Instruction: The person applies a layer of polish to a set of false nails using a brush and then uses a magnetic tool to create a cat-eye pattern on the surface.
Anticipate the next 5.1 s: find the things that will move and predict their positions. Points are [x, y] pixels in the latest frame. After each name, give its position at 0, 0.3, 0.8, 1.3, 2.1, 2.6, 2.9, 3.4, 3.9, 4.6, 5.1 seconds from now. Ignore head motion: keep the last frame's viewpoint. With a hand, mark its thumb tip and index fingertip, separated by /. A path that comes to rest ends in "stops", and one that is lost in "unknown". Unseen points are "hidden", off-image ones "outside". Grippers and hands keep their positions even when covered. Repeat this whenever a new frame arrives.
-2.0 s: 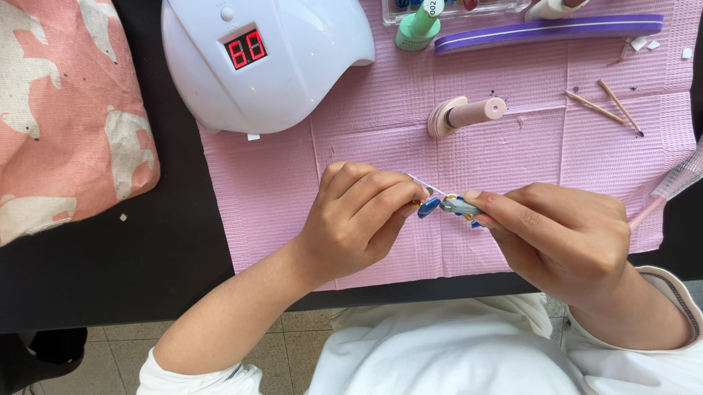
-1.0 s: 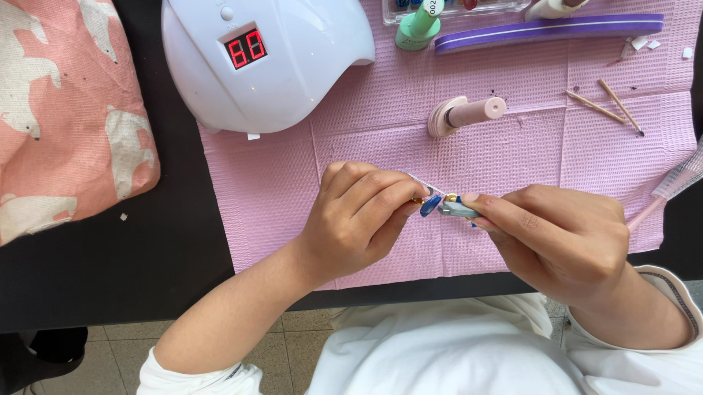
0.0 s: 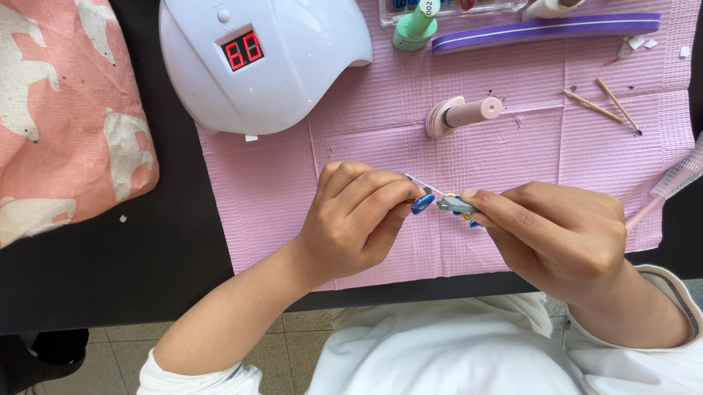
blue false nail on gold holder: [423, 203] [424, 207] [436, 216] [432, 216] [429, 208] [429, 207] [427, 207] [426, 205] [417, 198] [411, 197] [367, 160]
grey-blue magnetic tool: [458, 205] [494, 194] [458, 204] [456, 209] [456, 208] [458, 208] [459, 208] [458, 208] [463, 211] [458, 223] [471, 159]
left hand: [407, 199]/[414, 193] [409, 202]/[417, 197] [414, 203]/[425, 199] [414, 203]/[424, 198] [414, 202]/[421, 196] [412, 203]/[421, 196] [411, 200]/[420, 196] [411, 199]/[419, 196] [402, 196]/[412, 191] [403, 195]/[405, 187] [360, 153]/[360, 151]
right hand: [478, 210]/[476, 198] [520, 201]/[515, 185] [475, 210]/[471, 195] [473, 215]/[471, 200] [475, 213]/[472, 200] [477, 209]/[474, 200] [479, 209]/[475, 200] [481, 209]/[474, 200] [490, 212]/[477, 198] [481, 211]/[473, 211] [483, 151]/[482, 156]

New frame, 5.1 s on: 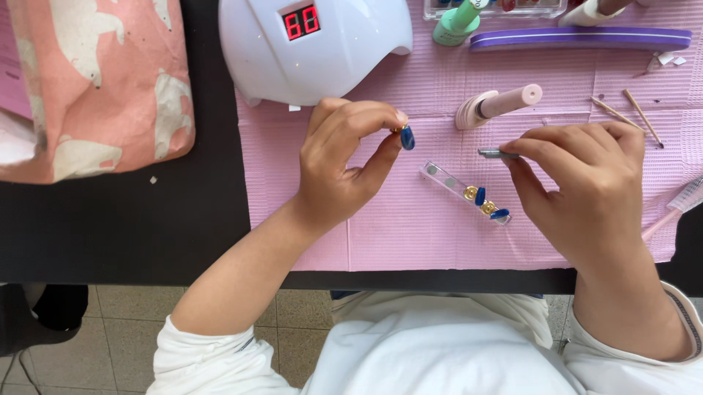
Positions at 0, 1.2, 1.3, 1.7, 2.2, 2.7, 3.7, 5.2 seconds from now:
blue false nail on gold holder: [405, 136] [465, 216] [469, 215] [468, 214] [464, 213] [464, 211] [464, 210] [426, 158]
grey-blue magnetic tool: [498, 154] [512, 202] [502, 209] [495, 201] [490, 207] [488, 207] [488, 209] [498, 155]
left hand: [399, 129]/[399, 126] [457, 209]/[464, 201] [458, 207]/[464, 203] [457, 206]/[463, 200] [456, 203]/[462, 199] [455, 202]/[459, 196] [456, 201]/[461, 195] [424, 149]/[425, 150]
right hand: [509, 147]/[509, 150] [534, 213]/[525, 187] [530, 214]/[510, 192] [523, 199]/[503, 187] [517, 205]/[498, 191] [512, 209]/[498, 191] [512, 209]/[499, 193] [511, 160]/[505, 152]

